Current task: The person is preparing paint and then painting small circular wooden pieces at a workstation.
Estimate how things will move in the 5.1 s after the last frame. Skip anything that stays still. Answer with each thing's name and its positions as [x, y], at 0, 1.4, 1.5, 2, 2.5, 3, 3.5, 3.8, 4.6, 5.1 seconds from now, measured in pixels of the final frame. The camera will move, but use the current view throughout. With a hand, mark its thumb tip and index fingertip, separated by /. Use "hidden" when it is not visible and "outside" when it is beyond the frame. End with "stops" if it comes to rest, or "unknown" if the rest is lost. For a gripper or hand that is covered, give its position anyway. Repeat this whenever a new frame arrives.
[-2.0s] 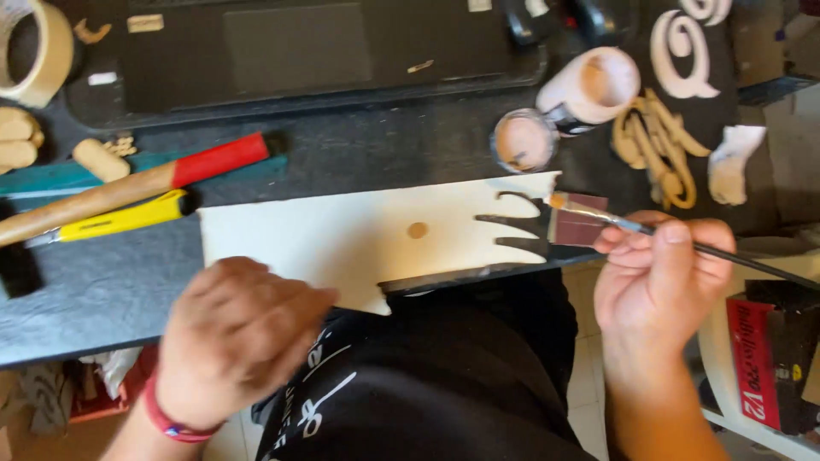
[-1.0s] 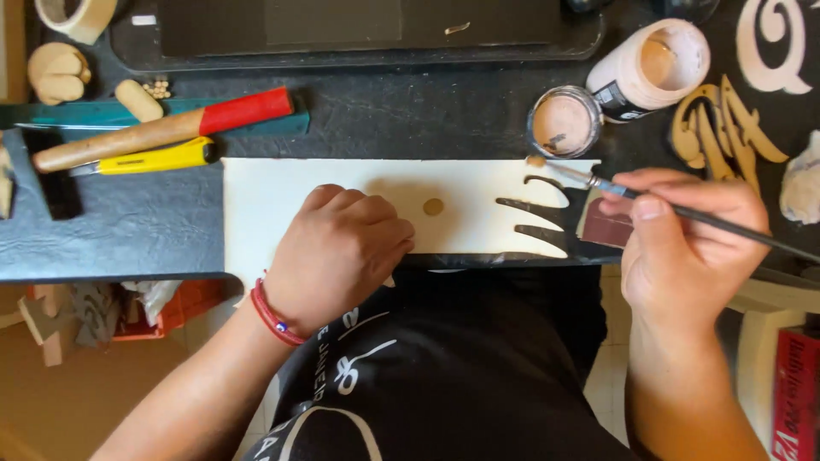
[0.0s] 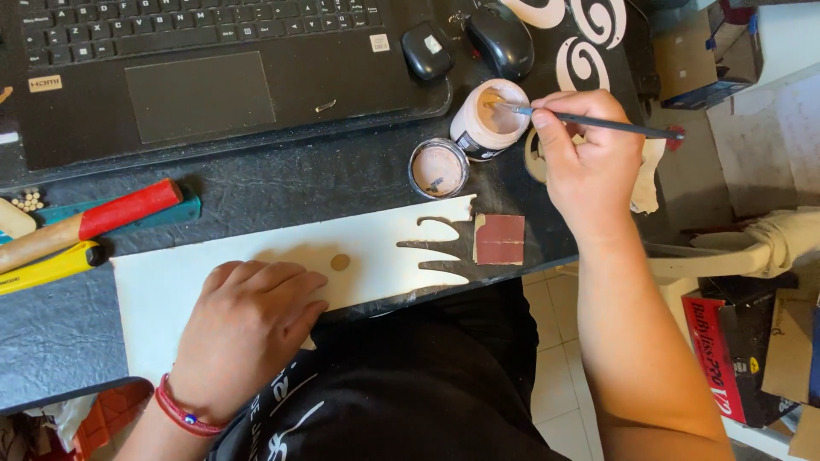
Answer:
black-handled paintbrush: [592, 122] [619, 129] [649, 123] [492, 260] [459, 264] [444, 264] [459, 252] [484, 236] [490, 284] [491, 314]
small round wooden disc: [340, 261] [340, 261] [340, 261] [340, 261] [340, 261] [340, 261] [340, 261] [340, 261] [352, 271] [349, 288]
left hand: [318, 307]/[320, 287] [317, 305]/[318, 285] [315, 305]/[317, 287] [311, 301]/[306, 301] [315, 288]/[304, 283] [342, 315]/[322, 276] [329, 288]/[315, 273] [350, 268]/[341, 248] [341, 284]/[371, 274] [348, 306]/[346, 291]
right hand: [540, 108]/[544, 110] [573, 112]/[579, 117] [603, 103]/[608, 113] [458, 253]/[470, 243] [415, 262]/[424, 257] [399, 261]/[406, 257] [423, 247]/[433, 244] [455, 230]/[463, 228] [473, 284]/[493, 265] [472, 315]/[492, 290]

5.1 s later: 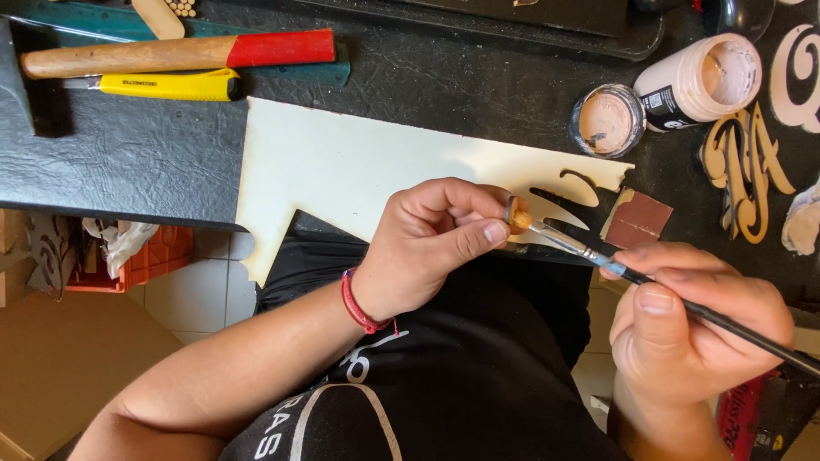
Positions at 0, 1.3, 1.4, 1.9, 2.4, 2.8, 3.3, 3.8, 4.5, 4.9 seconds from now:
black-handled paintbrush: [671, 297] [682, 316] [681, 309] [686, 305] [686, 308] [687, 304] stops
small round wooden disc: [515, 214] [524, 239] [525, 240] [528, 244] [528, 247] stops
left hand: [502, 233]/[501, 217] [512, 258]/[527, 216] [512, 259]/[526, 217] [514, 263]/[531, 223] [515, 265]/[533, 224] stops
right hand: [653, 290]/[674, 273] [680, 322]/[717, 305] [685, 319]/[718, 305] [692, 313]/[718, 302] [693, 316]/[718, 303] [703, 316]/[723, 304] [697, 315]/[723, 303] [695, 314]/[721, 301] [699, 309]/[724, 296] [702, 312]/[727, 298]

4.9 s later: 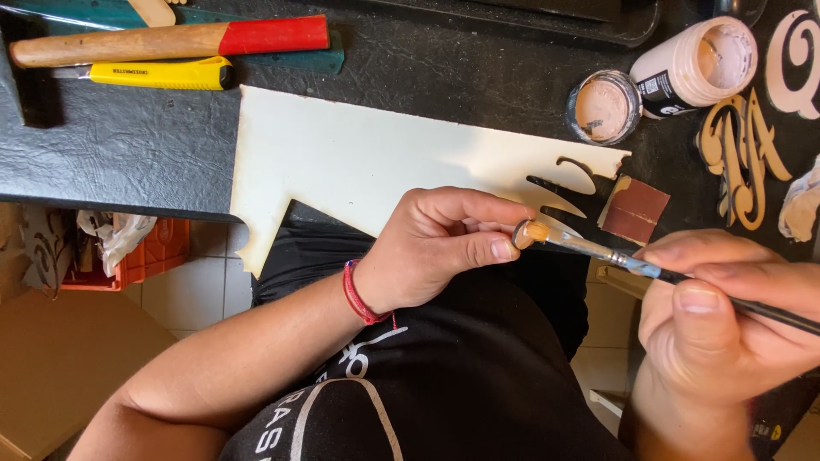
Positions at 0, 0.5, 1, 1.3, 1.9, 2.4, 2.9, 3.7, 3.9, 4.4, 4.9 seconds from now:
black-handled paintbrush: [682, 279] [683, 284] [683, 284] [694, 278] [683, 283] [687, 277] [699, 274] [699, 269] [694, 260] [695, 273] [687, 282]
right hand: [697, 291]/[722, 277] [704, 296]/[729, 284] [699, 295]/[725, 282] [712, 294]/[738, 284] [691, 293]/[724, 283] [695, 290]/[731, 281] [751, 293]/[736, 272] [750, 276]/[737, 269] [741, 270]/[732, 261] [749, 284]/[735, 282] [739, 291]/[750, 279]

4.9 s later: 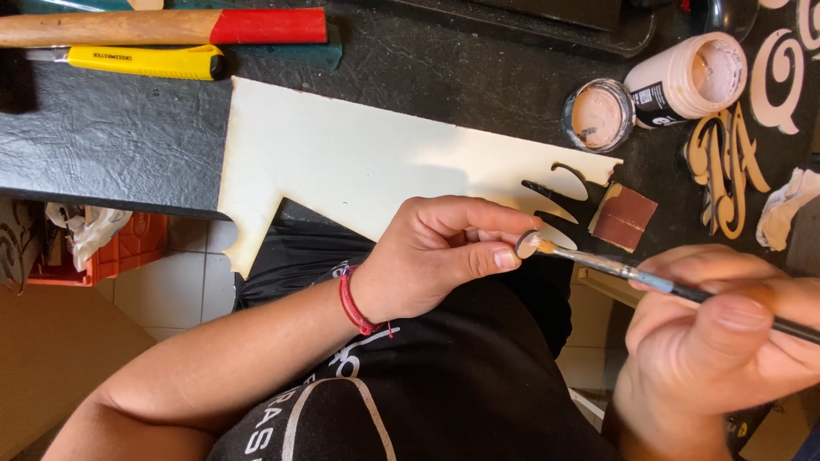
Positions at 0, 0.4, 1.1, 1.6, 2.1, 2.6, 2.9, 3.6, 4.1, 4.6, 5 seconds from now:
black-handled paintbrush: [689, 293] [691, 294] [685, 293] [677, 287] [685, 298] [678, 293] [686, 290] [687, 309] [664, 327] [669, 321] [669, 320]
right hand: [744, 306]/[748, 291] [744, 307]/[753, 294] [736, 304]/[741, 289] [722, 297]/[737, 288] [733, 306]/[745, 292] [727, 299]/[739, 291] [737, 306]/[743, 287] [726, 333]/[727, 307] [676, 342]/[711, 333] [681, 338]/[714, 330] [681, 334]/[714, 328]

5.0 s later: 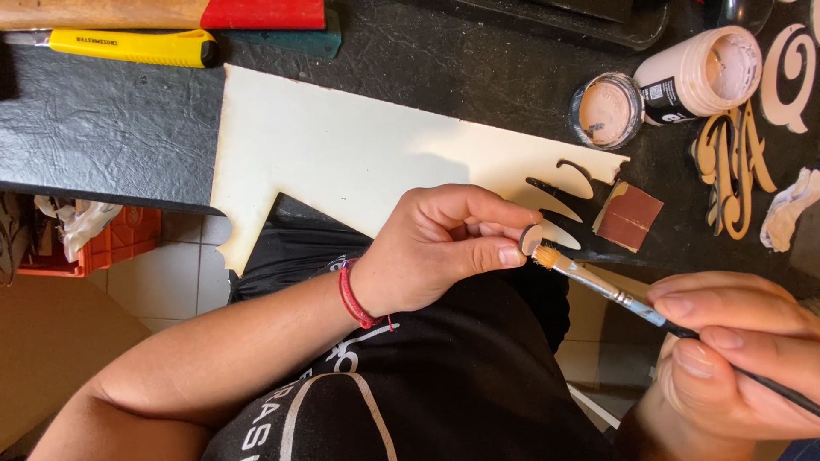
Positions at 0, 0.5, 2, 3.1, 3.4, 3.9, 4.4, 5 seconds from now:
black-handled paintbrush: [679, 329] [677, 328] [683, 317] [684, 298] [680, 312] [685, 288] [690, 302] [741, 304]
small round wooden disc: [530, 239] [530, 240] [527, 236] [527, 236] [527, 237] [525, 239] [526, 238] [512, 217]
left hand: [517, 260]/[533, 217] [515, 258]/[534, 217] [513, 255]/[530, 213] [514, 254]/[533, 215] [513, 255]/[532, 215] [512, 256]/[529, 218] [512, 255]/[530, 216] [498, 236]/[512, 199]
right hand: [692, 345]/[726, 339] [687, 342]/[724, 338] [693, 332]/[732, 328] [712, 315]/[727, 303] [713, 329]/[725, 308] [715, 306]/[723, 293] [722, 318]/[725, 308] [787, 325]/[762, 299]

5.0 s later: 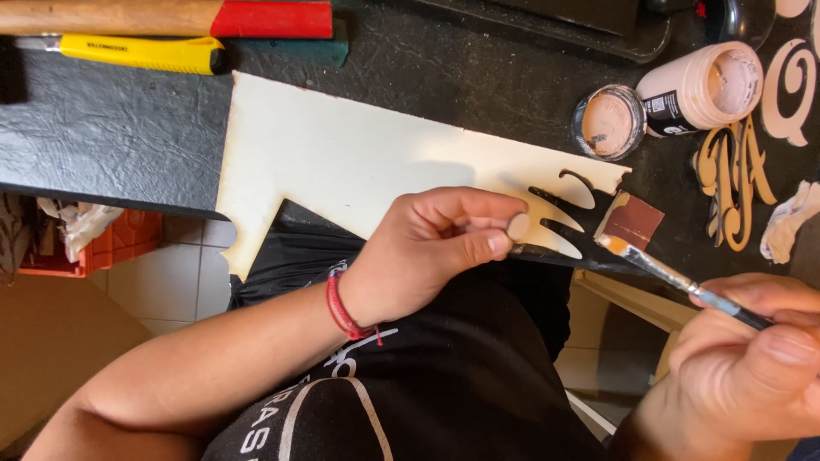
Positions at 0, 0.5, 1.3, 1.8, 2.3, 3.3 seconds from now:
black-handled paintbrush: [746, 316] [755, 332] [725, 326] [716, 328] [740, 360] [778, 412]
small round wooden disc: [519, 227] [487, 171] [563, 95] [549, 90] stops
left hand: [505, 246]/[520, 209] [486, 181]/[498, 163] [567, 97]/[574, 84] [522, 99]/[527, 79] [674, 211]/[670, 200] [782, 200]/[789, 185]
right hand: [793, 339]/[766, 312] [799, 358]/[777, 339] [768, 347]/[741, 334] [758, 348]/[730, 329] unknown

